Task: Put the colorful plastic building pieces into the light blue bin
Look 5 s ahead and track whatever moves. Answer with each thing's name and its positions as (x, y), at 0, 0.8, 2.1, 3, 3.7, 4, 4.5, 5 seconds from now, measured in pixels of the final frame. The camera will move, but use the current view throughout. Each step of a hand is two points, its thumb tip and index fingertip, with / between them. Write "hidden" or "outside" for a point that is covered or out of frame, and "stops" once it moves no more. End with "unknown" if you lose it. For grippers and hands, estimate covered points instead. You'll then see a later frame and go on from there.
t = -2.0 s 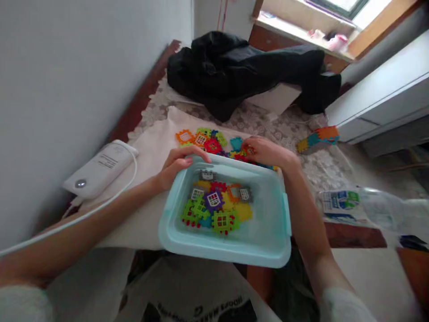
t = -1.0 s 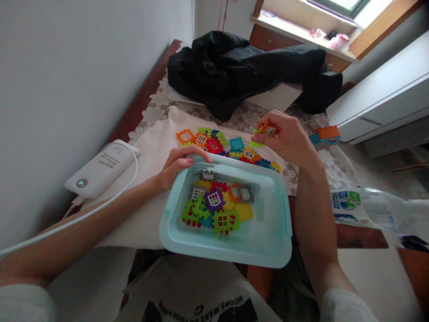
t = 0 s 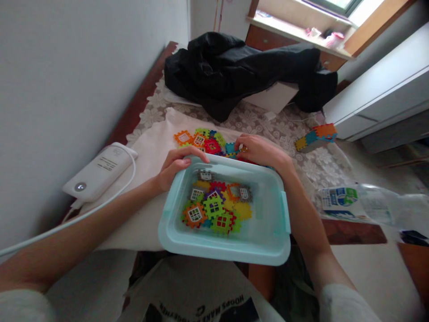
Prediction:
red building pieces: (240, 150) (238, 154) (224, 192) stops
yellow and blue building pieces: hidden hidden hidden (247, 144) (234, 213) stops
yellow and gray building pieces: hidden hidden hidden hidden hidden (244, 149) (242, 146) (243, 177)
right hand: (240, 155)/(236, 153) (242, 155)/(239, 157) (245, 153)/(243, 145) (245, 147)/(255, 144) (237, 161)/(230, 152) (238, 156)/(236, 153) (242, 143)/(246, 146) (254, 168)/(254, 168)

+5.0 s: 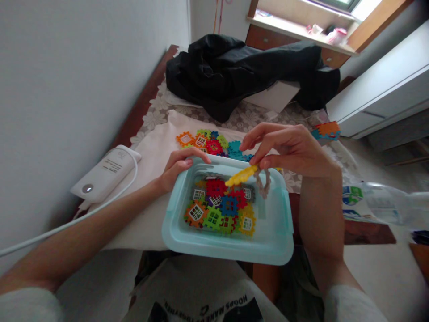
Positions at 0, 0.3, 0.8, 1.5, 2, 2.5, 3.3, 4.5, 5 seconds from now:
yellow and gray building pieces: (245, 177) (233, 222) stops
teal building pieces: hidden (235, 148) (236, 151) (239, 150) (245, 144) (241, 168) (223, 184) (227, 189) (227, 189)
right hand: (256, 168)/(255, 168) (234, 156)/(226, 144) (239, 159)/(238, 154) (242, 151)/(231, 146) (246, 144)/(244, 140) (236, 171)/(239, 158) (215, 185)/(216, 176) (230, 156)/(225, 143) (229, 155)/(221, 146)

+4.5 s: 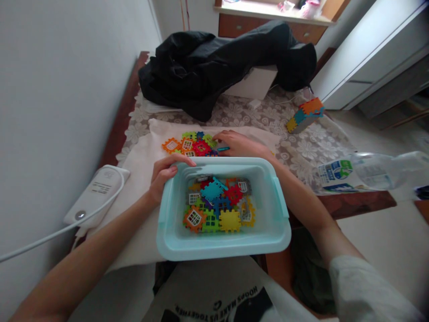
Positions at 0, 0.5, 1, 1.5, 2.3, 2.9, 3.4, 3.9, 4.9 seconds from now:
green and teal building pieces: (219, 146) (218, 146) (228, 128) (193, 220) stops
orange and red building pieces: hidden hidden hidden (183, 148) (185, 149) (179, 150) (160, 150) (153, 151) (201, 197)
left hand: (179, 168)/(192, 169) (180, 168)/(191, 168) (180, 167)/(192, 168) (180, 168)/(192, 168) (186, 156)/(187, 148) (188, 153)/(183, 152) (148, 139)/(141, 145) (146, 137)/(146, 143) (189, 159)/(191, 148)
right hand: (219, 154)/(212, 142) (218, 153)/(209, 146) (219, 125)/(218, 118) (204, 170)/(197, 160) (213, 173)/(214, 169) (213, 173)/(213, 168) stops

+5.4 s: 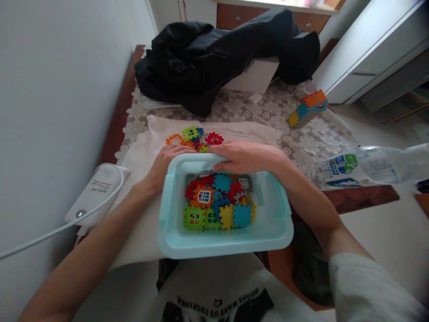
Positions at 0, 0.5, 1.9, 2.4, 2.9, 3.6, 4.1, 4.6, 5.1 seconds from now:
green and blue building pieces: hidden hidden (155, 157) (167, 172) (159, 183) (201, 188) stops
left hand: (191, 164)/(196, 159) (191, 167)/(198, 158) (158, 152)/(156, 133) (146, 154)/(169, 172) (129, 164)/(170, 192) (152, 149)/(170, 158) (191, 162)/(193, 143) (172, 146)/(185, 147) (180, 167)/(203, 155)
right hand: (213, 169)/(211, 163) (213, 170)/(214, 164) (213, 170)/(211, 164) (213, 170)/(212, 164) (212, 170)/(211, 164) (212, 170)/(210, 164) (210, 156)/(201, 149) (210, 154)/(203, 135) (212, 147)/(205, 139)

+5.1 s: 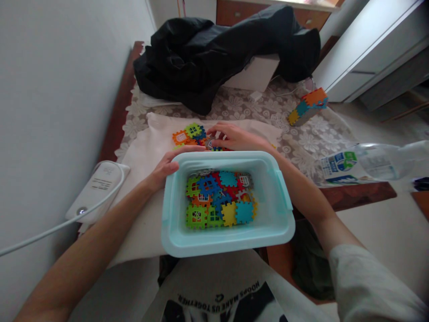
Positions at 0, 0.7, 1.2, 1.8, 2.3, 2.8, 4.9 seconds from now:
green and assorted window pieces: (212, 143) (225, 126) (222, 181) stops
yellow and assorted building pieces: hidden (268, 146) (268, 146) (269, 149) (252, 146) (235, 144) (236, 145)
left hand: (181, 164)/(203, 153) (183, 163)/(189, 166) (183, 164)/(188, 170) stops
right hand: (212, 145)/(205, 137) (223, 123)/(226, 115) (260, 131)/(255, 132) (261, 155)/(262, 148) (256, 154)/(255, 142) (225, 146)/(226, 141) (232, 151)/(231, 152)

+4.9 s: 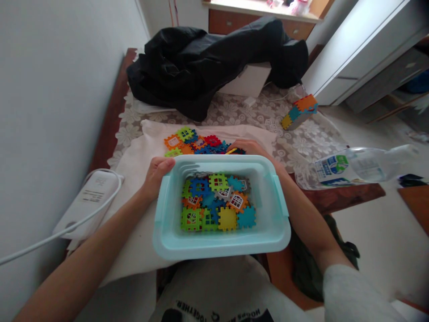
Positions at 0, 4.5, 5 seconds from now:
yellow and assorted building pieces: (233, 151) (218, 192) (218, 192)
right hand: (230, 157)/(228, 158) (235, 158)/(228, 149) (234, 157)/(230, 147)

